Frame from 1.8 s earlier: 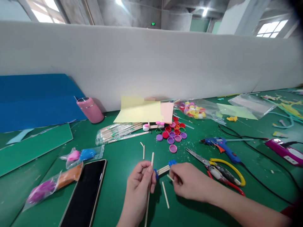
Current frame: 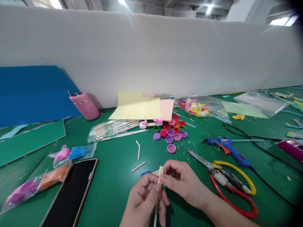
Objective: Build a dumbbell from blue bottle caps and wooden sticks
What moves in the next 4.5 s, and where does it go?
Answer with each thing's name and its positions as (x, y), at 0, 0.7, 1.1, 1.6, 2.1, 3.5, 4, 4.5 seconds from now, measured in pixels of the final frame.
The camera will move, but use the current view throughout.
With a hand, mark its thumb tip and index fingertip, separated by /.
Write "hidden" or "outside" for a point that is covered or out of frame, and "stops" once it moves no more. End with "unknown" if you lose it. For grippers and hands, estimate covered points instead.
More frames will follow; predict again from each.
long wooden stick: (157, 202) (156, 201) (154, 200) (157, 202) (157, 201) (163, 199) stops
short wooden stick: (161, 178) (161, 177) (158, 175) (161, 178) (162, 178) (168, 174) stops
left hand: (162, 183)/(163, 189) (162, 182)/(161, 189) (159, 179)/(157, 185) (162, 183)/(161, 189) (162, 183)/(161, 189) (166, 182)/(170, 192) (167, 185)/(169, 193) (166, 184)/(169, 191)
right hand: (160, 177)/(164, 181) (162, 173)/(164, 183) (173, 159)/(173, 163) (158, 177)/(162, 186) (158, 177)/(163, 185) (164, 166)/(174, 175) stops

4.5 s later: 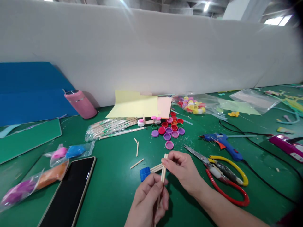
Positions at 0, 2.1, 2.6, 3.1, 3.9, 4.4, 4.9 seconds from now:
right hand: (163, 160)/(171, 169) (162, 166)/(158, 153) (161, 166)/(158, 153) (161, 166)/(158, 154) (161, 164)/(158, 155) (161, 164)/(157, 154) (161, 163)/(158, 153)

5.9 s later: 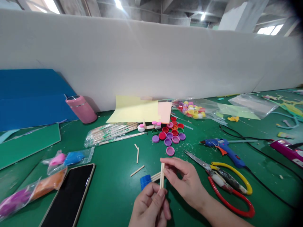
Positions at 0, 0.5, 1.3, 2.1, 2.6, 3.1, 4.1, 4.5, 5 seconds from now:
left hand: (165, 187)/(164, 198) (166, 187)/(164, 199) (166, 188)/(166, 199) (164, 185)/(171, 190) (165, 186)/(170, 193) stops

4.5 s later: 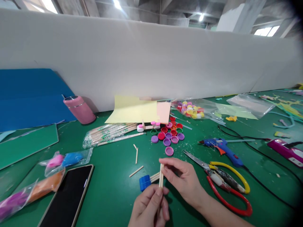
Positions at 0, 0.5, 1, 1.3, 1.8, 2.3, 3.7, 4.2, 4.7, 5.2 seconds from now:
long wooden stick: (159, 197) (159, 198) (159, 198) (160, 198) (160, 197) (159, 198) (162, 203) (162, 202) (162, 199) (161, 196)
right hand: (163, 171)/(158, 163) (163, 171)/(157, 163) (164, 171)/(158, 162) (164, 170)/(159, 162) (163, 170)/(159, 163) (164, 170)/(157, 163) (164, 167)/(162, 161) (165, 167)/(162, 160) (164, 166)/(161, 159) (163, 164)/(160, 157)

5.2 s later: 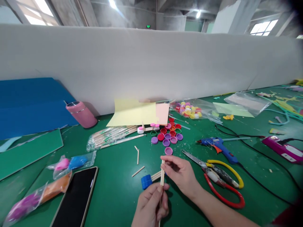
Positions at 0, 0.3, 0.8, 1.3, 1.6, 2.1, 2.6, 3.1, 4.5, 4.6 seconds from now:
long wooden stick: (161, 193) (150, 195) (145, 190) (149, 182) (146, 182) (149, 180) (150, 182) (154, 185) (153, 180) (153, 181)
short wooden stick: (163, 173) (175, 183) (169, 185) (169, 185) (169, 185) hidden hidden hidden hidden hidden
scissors with red and yellow handles: (213, 175) (213, 175) (213, 175) (212, 175) (208, 177) (189, 196) (189, 197) (194, 204) (190, 200) (191, 202)
left hand: (165, 185)/(170, 188) (154, 176)/(160, 178) (149, 168)/(154, 167) (155, 169)/(158, 174) (152, 172)/(153, 179) (153, 178)/(157, 178) (154, 182)/(159, 184) (156, 187)/(162, 189) (158, 178)/(157, 186) (158, 179)/(157, 187)
right hand: (163, 164)/(160, 158) (169, 171)/(163, 168) (183, 179)/(176, 172) (227, 186)/(218, 169) (213, 188)/(204, 170) (194, 219)/(184, 175) (192, 216)/(182, 175) (192, 213)/(186, 195) (188, 209)/(185, 197) (188, 209)/(184, 196)

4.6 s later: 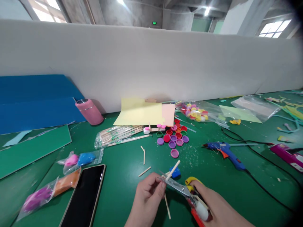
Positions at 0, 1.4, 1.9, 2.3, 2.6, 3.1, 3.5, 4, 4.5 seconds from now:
long wooden stick: (163, 183) (167, 186) (157, 176) (160, 180) (161, 179) (163, 179) (164, 180) (164, 185) (163, 184)
scissors with red and yellow handles: (199, 206) (203, 206) (193, 194) (195, 199) (195, 199) (196, 200) (199, 203) stops
left hand: (169, 182)/(167, 189) (172, 184)/(171, 194) (160, 178)/(160, 186) (162, 179)/(160, 191) (166, 178)/(163, 190) (167, 179)/(164, 187) (167, 178)/(165, 188) (168, 185)/(167, 194) (166, 182)/(166, 191)
right hand: (196, 212)/(192, 200) (202, 213)/(195, 199) (191, 200)/(188, 193) (193, 205)/(188, 194) (192, 204)/(191, 197) (192, 204)/(193, 198) (194, 208)/(192, 200) (195, 209)/(194, 202) (193, 206)/(192, 203)

